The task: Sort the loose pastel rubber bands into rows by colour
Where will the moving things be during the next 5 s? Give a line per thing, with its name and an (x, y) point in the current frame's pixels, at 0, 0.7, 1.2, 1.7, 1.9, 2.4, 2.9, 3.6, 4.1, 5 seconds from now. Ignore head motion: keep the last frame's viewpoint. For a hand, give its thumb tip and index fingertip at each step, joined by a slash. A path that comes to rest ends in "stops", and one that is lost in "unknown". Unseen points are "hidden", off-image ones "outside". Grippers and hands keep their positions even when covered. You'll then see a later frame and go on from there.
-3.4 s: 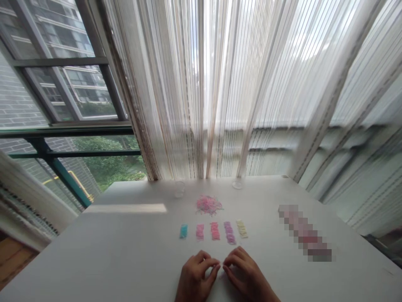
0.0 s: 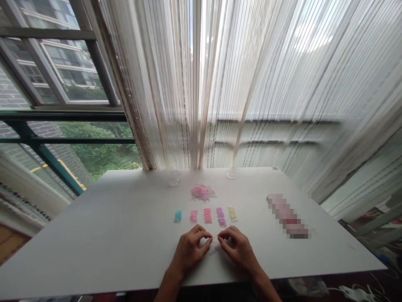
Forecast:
yellow rubber band: (215, 237) (235, 222) (234, 220) (234, 222) (233, 222) (233, 221) (233, 222) hidden hidden hidden
right hand: (218, 237)/(218, 241) (238, 223)/(236, 225) (238, 218)/(236, 219) (239, 225)/(235, 224) (238, 225)/(234, 225) (238, 225)/(233, 224) (238, 227)/(232, 226) (218, 238)/(214, 240) stops

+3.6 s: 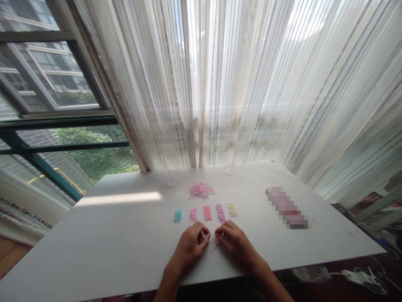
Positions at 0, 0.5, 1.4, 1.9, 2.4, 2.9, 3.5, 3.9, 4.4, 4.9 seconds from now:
yellow rubber band: (212, 234) (213, 235) (214, 236) (214, 235) (214, 234) (214, 234) (235, 216) (234, 215) (234, 217) hidden
left hand: (208, 236)/(209, 239) (210, 236)/(211, 237) (210, 237)/(213, 237) (209, 237)/(211, 237) (208, 237)/(211, 236) (208, 237)/(212, 237) (206, 235)/(210, 236) (207, 235)/(210, 237) (207, 235)/(210, 237) (205, 244)/(209, 241)
right hand: (218, 234)/(215, 237) (218, 233)/(215, 236) (218, 235)/(216, 238) (220, 235)/(217, 238) (220, 235)/(218, 237) (220, 235)/(218, 238) (236, 212)/(236, 215) (236, 212)/(236, 215) (237, 217)/(237, 220) (221, 240)/(218, 242)

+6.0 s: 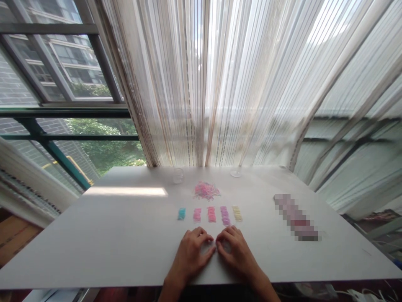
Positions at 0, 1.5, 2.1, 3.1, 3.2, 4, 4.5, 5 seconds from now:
pink rubber band: (215, 241) (215, 238) (214, 239) (197, 221) (197, 221) (196, 223) hidden hidden
left hand: (211, 245)/(214, 243) (211, 240)/(214, 240) (210, 239)/(211, 243) (194, 220)/(195, 220) (194, 220)/(195, 221) (193, 222)/(193, 223) (201, 232)/(202, 232) (207, 240)/(209, 244)
right hand: (220, 242)/(217, 245) (219, 239)/(217, 242) (219, 239)/(217, 241) (220, 237)/(218, 240) (221, 237)/(218, 240) (221, 237)/(218, 240) (227, 233)/(221, 232) (222, 237)/(218, 236)

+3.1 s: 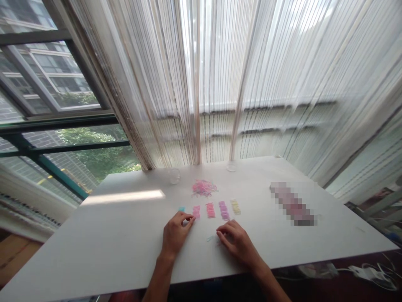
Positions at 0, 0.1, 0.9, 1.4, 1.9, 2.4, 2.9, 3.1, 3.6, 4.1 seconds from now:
blue rubber band: (211, 242) (211, 242) (211, 242) (211, 242) (210, 237) (214, 233) (214, 233) (190, 219) (180, 220) (181, 220)
left hand: (193, 218)/(194, 219) (193, 218)/(194, 219) (192, 221)/(192, 221) (200, 229)/(202, 230) (207, 236)/(209, 240) (211, 235)/(213, 233) (210, 235)/(211, 235) (190, 222)/(191, 222) (178, 221)/(179, 220) (179, 224)/(181, 224)
right hand: (219, 232)/(217, 235) (220, 232)/(217, 235) (220, 231)/(218, 235) (225, 227)/(220, 227) (221, 231)/(217, 231) (219, 233)/(217, 237) (219, 233)/(218, 235) (220, 232)/(217, 233) (220, 232)/(218, 236) (221, 229)/(218, 231)

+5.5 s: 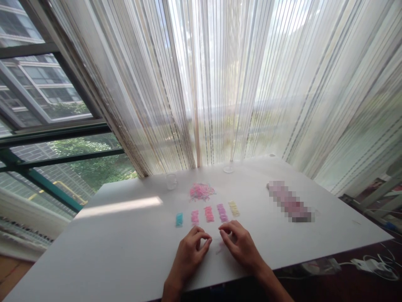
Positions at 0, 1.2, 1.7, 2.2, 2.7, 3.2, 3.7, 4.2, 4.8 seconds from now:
blue rubber band: hidden (214, 238) (213, 236) (179, 229) (179, 226) hidden hidden hidden hidden
left hand: (211, 240)/(213, 241) (211, 241)/(213, 241) (208, 238)/(210, 240) (176, 230)/(178, 231) (176, 229)/(178, 228) (197, 240)/(198, 238) (212, 245)/(214, 247) (211, 238)/(214, 239) (212, 238)/(213, 238)
right hand: (222, 230)/(219, 232) (218, 237)/(216, 241) (218, 237)/(218, 242) (219, 236)/(219, 242) (219, 236)/(219, 242) (225, 230)/(219, 229) (223, 230)/(219, 230) (219, 236)/(217, 238) (220, 235)/(218, 238)

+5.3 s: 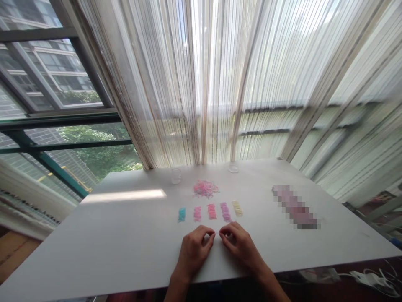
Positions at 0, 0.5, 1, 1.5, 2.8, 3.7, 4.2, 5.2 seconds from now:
pink rubber band: (217, 232) (197, 219) (198, 220) (197, 221) (199, 224) hidden hidden hidden
purple rubber band: hidden hidden hidden hidden hidden (218, 230) (229, 216) (229, 220)
left hand: (214, 235)/(215, 236) (193, 221)/(195, 220) (195, 221)/(197, 220) (192, 222)/(195, 219) (195, 228)/(198, 225) (210, 232)/(211, 234) (210, 235)/(213, 239) (211, 235)/(213, 240)
right hand: (223, 233)/(221, 236) (223, 231)/(221, 235) (223, 232)/(221, 236) (223, 232)/(221, 236) (222, 231)/(221, 236) (226, 228)/(224, 231) (230, 215)/(229, 215) (235, 221)/(231, 222)

